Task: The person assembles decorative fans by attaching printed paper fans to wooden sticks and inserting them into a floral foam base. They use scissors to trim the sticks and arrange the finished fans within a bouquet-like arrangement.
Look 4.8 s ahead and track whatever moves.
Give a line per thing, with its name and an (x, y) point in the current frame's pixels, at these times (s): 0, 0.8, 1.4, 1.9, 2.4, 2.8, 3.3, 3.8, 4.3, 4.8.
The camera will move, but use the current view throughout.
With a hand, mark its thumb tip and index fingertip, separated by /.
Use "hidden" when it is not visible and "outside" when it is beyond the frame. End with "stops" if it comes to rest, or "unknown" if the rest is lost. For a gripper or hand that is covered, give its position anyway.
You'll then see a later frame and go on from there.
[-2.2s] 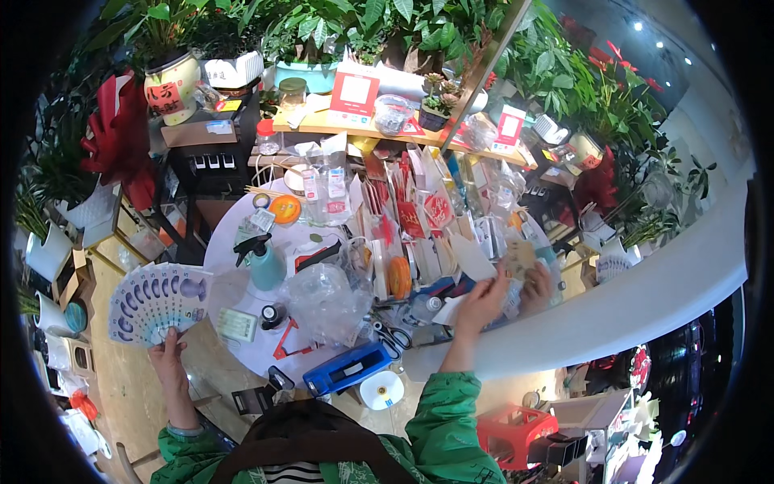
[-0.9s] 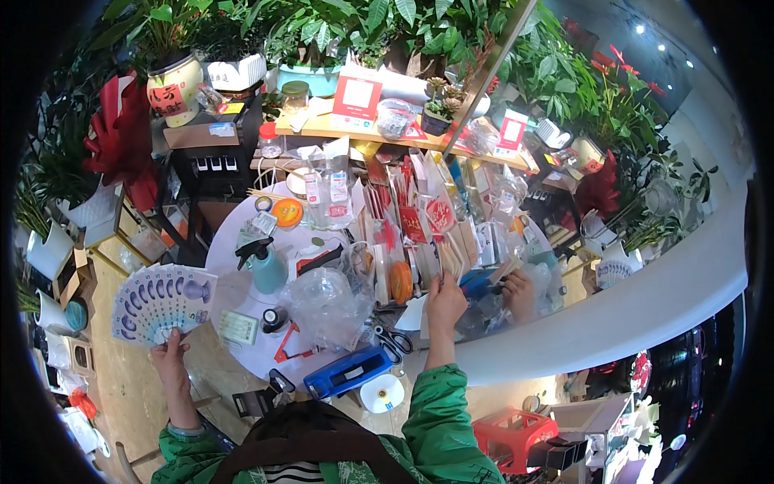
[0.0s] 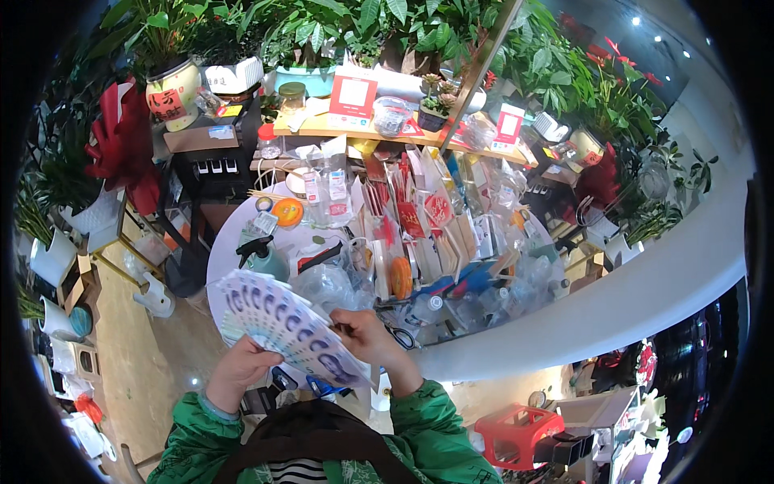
fan of purple banknotes: (288, 324) (332, 324) (311, 302) (307, 299) (298, 299) (293, 301) (274, 305) (248, 303) (300, 326) (508, 457)
pack of beige paper cards: (450, 248) (450, 248) (453, 247) (455, 240) (449, 231) hidden hidden hidden hidden hidden
tan fan-shaped calligraphy card: hidden hidden hidden hidden hidden hidden hidden (479, 214) (482, 453) outside
left hand: (278, 361)/(286, 324) (322, 360)/(325, 336) (301, 334)/(305, 319) (297, 332)/(299, 317) (290, 331)/(291, 318) (284, 335)/(287, 320) (270, 336)/(273, 321) (243, 338)/(245, 321) (275, 358)/(284, 350) (485, 471)/(493, 461)
right hand: (330, 332)/(338, 330) (311, 288)/(319, 265) (449, 272)/(451, 266) (451, 257)/(452, 250) (448, 236)/(449, 237) (442, 230)/(447, 230) (450, 217)/(455, 217) (503, 233)/(498, 235) outside/(485, 482) outside

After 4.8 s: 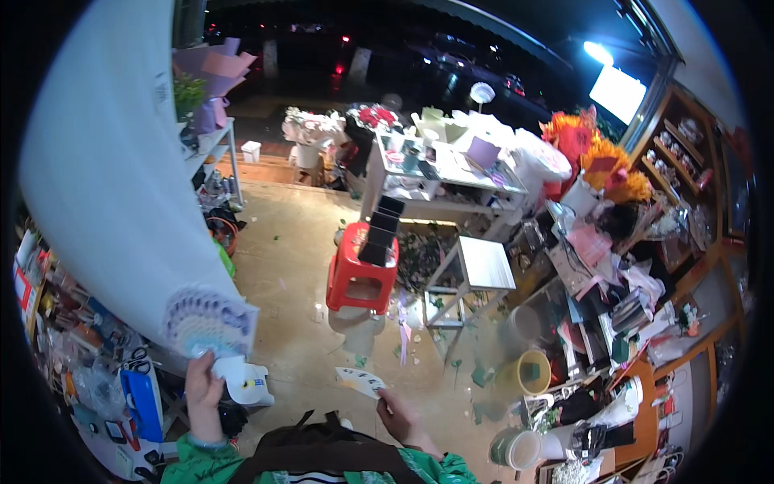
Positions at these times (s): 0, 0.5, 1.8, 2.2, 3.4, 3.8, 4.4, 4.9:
fan of purple banknotes: (209, 323) (381, 232) (458, 180) (460, 184) (451, 172) (437, 170) stops
tan fan-shaped calligraphy card: (362, 382) (478, 305) (496, 184) (488, 169) (470, 167) stops
left hand: (207, 352)/(211, 338) (378, 254)/(376, 245) (459, 187)/(457, 187) (462, 190)/(459, 190) (457, 180)/(452, 180) (447, 179)/(442, 179) stops
right hand: (379, 401)/(379, 391) (481, 332)/(485, 324) (504, 195)/(504, 195) (499, 177)/(499, 177) (474, 178)/(472, 171) (470, 177)/(469, 171) (454, 184)/(453, 176) (460, 174)/(458, 171)

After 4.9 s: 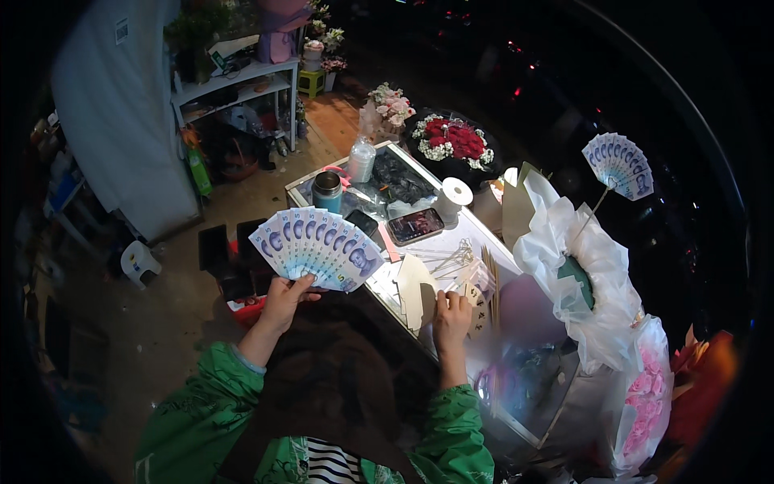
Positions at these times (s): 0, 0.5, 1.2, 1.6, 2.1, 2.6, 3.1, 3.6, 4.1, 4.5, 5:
fan of purple banknotes: (316, 247) (319, 248) (356, 265) (359, 267) (362, 270) (368, 276) (366, 279) (370, 280) stops
cream fan-shaped calligraphy card: (417, 292) (460, 301) (407, 284) (381, 290) (392, 289) (378, 297) (408, 286) (383, 296) (383, 294) (382, 295) (374, 303)
left hand: (310, 276)/(314, 268) (315, 277)/(321, 271) (361, 301)/(365, 290) (363, 305)/(365, 294) (365, 306)/(367, 293) (369, 315)/(372, 302) (371, 323)/(375, 312) (370, 324)/(376, 316) stops
right hand: (441, 304)/(442, 296) (472, 307)/(475, 303) (410, 301)/(407, 293) (383, 307)/(387, 302) (406, 308)/(402, 311) (407, 310)/(410, 308) (414, 311)/(410, 310) (400, 318)/(398, 320) (396, 318)/(394, 317) (397, 317)/(393, 316) (394, 322)/(393, 324)

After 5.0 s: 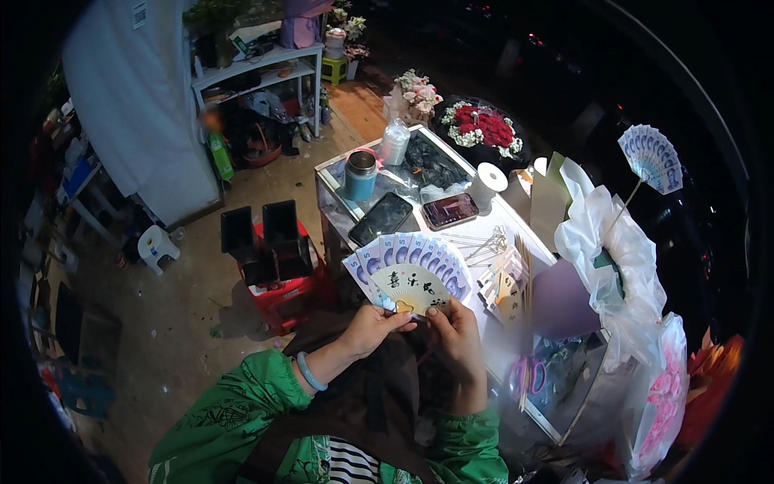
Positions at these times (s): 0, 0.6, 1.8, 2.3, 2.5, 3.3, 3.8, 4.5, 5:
fan of purple banknotes: (406, 269) (362, 238) (369, 228) (367, 231) (370, 235) (392, 267) (392, 294) (396, 274) (399, 279)
cream fan-shaped calligraphy card: (410, 288) (358, 252) (368, 240) (360, 244) (363, 248) (384, 281) (384, 311) (387, 288) (389, 294)
left hand: (408, 315)/(414, 303) (352, 267)/(358, 262) (363, 282)/(373, 274) (349, 282)/(358, 277) (354, 284)/(362, 281) (373, 319)/(384, 304) (372, 340)/(385, 337) (370, 317)/(381, 311) (381, 313)/(388, 315)
right hand: (430, 309)/(429, 311) (393, 318)/(395, 321) (348, 333)/(349, 328) outside outside (413, 303)/(420, 280) (413, 326)/(414, 302) (461, 335)/(467, 326) (416, 316)/(416, 308)

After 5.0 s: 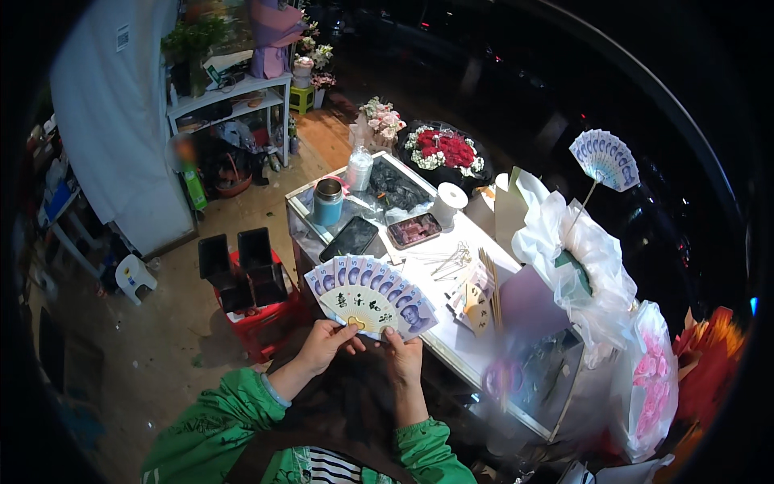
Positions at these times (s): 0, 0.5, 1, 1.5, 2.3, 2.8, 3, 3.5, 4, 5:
fan of purple banknotes: (369, 295) (370, 302) (367, 305) (367, 314) (355, 285) (322, 261) (316, 260) (303, 256) (297, 256) (284, 243)
cream fan-shaped calligraphy card: (360, 310) (363, 314) (360, 315) (365, 321) (351, 300) (319, 274) (314, 274) (301, 268) (296, 268) (281, 254)
purple-handled scissors: (502, 375) (502, 375) (502, 375) (502, 375) (502, 375) (500, 378) (500, 379) (498, 382) (539, 400) (537, 401)
left hand: (355, 327)/(361, 330) (356, 333)/(363, 327) (361, 325)/(368, 318) (361, 321)/(369, 316) (350, 314)/(357, 315) (328, 297)/(331, 287) (323, 296)/(324, 286) (304, 283)/(311, 279) (305, 286)/(309, 278) (288, 276)/(297, 271)
right hand: (388, 329)/(387, 321) (390, 332)/(395, 318) (385, 331)/(388, 316) (383, 329)/(387, 313) (400, 319)/(399, 308) (504, 336)/(506, 337) (504, 332)/(508, 331) (505, 386)/(518, 370) (548, 417)/(557, 402) (508, 380)/(511, 381)

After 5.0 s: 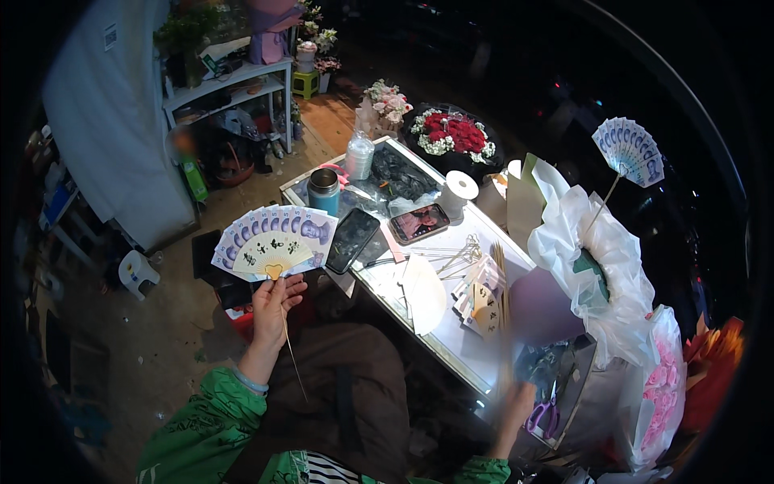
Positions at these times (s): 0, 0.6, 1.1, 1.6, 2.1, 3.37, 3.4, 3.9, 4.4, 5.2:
fan of purple banknotes: (275, 242) (265, 237) (283, 250) (318, 285) (332, 300) (348, 332) (348, 333) (346, 336) (320, 300) (300, 304)
cream fan-shaped calligraphy card: (272, 254) (266, 250) (279, 270) (318, 293) hidden hidden hidden hidden hidden (302, 310)
long wooden stick: (507, 333) (539, 335) (336, 330) (270, 316) (263, 315) (273, 320) (273, 320) (275, 320) (264, 315) (271, 318)
left hand: (279, 278)/(290, 272) (267, 274)/(284, 273) (284, 299)/(304, 299) (311, 312)/(309, 303) (308, 319)/(311, 302) (326, 337)/(323, 319) (326, 337)/(323, 320) (326, 339)/(322, 319) (300, 312)/(299, 301) (303, 315)/(301, 305)
right hand: (516, 386)/(519, 387) (512, 391)/(505, 393) (381, 379)/(386, 377) (355, 376)/(348, 355) (362, 375)/(359, 364) (365, 392)/(363, 385) (365, 392)/(363, 385) (359, 394)/(357, 394) (383, 361)/(380, 349) (377, 362)/(376, 358)

